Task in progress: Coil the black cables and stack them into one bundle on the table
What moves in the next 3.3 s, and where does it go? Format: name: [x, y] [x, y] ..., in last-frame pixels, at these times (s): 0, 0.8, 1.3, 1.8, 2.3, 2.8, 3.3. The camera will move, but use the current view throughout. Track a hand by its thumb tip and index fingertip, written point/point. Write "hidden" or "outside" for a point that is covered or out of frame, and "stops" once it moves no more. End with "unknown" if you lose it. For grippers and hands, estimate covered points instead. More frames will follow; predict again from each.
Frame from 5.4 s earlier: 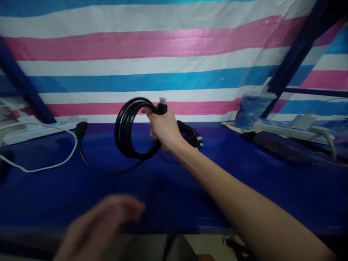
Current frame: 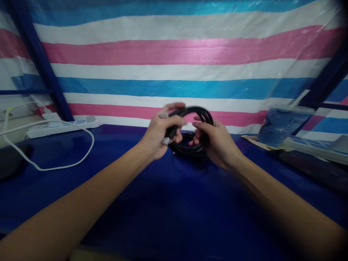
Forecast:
black HDMI cable: [191, 129] [185, 130] [194, 145] [188, 141] [191, 146] stops
left hand: [190, 125]/[187, 108] [181, 117]/[174, 116] [198, 168]/[193, 160] [195, 135]/[186, 139] [194, 149]/[172, 150] [189, 148]/[173, 151] [188, 150]/[173, 154]
right hand: [191, 125]/[191, 118] [187, 130]/[188, 128] [193, 142]/[195, 146] [187, 142]/[194, 144] [189, 148]/[199, 149] [187, 149]/[193, 152] [187, 148]/[190, 149]

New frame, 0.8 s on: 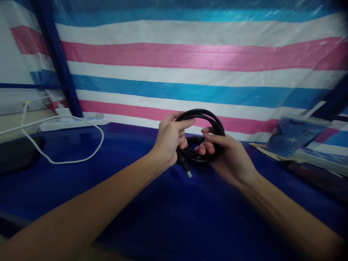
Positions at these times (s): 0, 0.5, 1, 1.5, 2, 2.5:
black HDMI cable: [200, 133] [210, 150] [201, 145] [205, 150] stops
left hand: [197, 120]/[189, 119] [217, 173]/[211, 164] [210, 139]/[199, 143] [207, 154]/[185, 153] [201, 152]/[186, 154] [201, 154]/[186, 157]
right hand: [202, 134]/[202, 132] [207, 146]/[208, 150] [200, 146]/[207, 148] [202, 152]/[212, 154] [199, 152]/[206, 156] [199, 152]/[203, 153]

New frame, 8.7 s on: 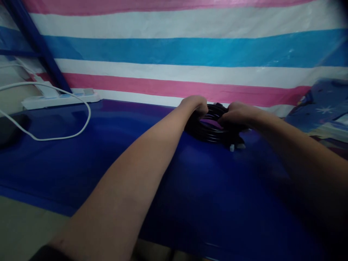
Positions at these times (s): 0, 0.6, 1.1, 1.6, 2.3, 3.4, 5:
bundle of coiled black cables: [214, 125] [204, 107] [190, 112] [203, 124] [209, 112] [204, 105] [188, 127]
left hand: [199, 120]/[199, 116] [190, 101]/[198, 94] [179, 118]/[176, 114] [195, 145]/[186, 136] [180, 139]/[178, 138] [181, 68]/[183, 105] [180, 118]/[174, 117]
right hand: [222, 122]/[225, 123] [208, 112]/[213, 103] [199, 115]/[200, 104] [203, 107]/[216, 105] [226, 111]/[227, 108] [209, 124]/[215, 137] [190, 120]/[192, 120]

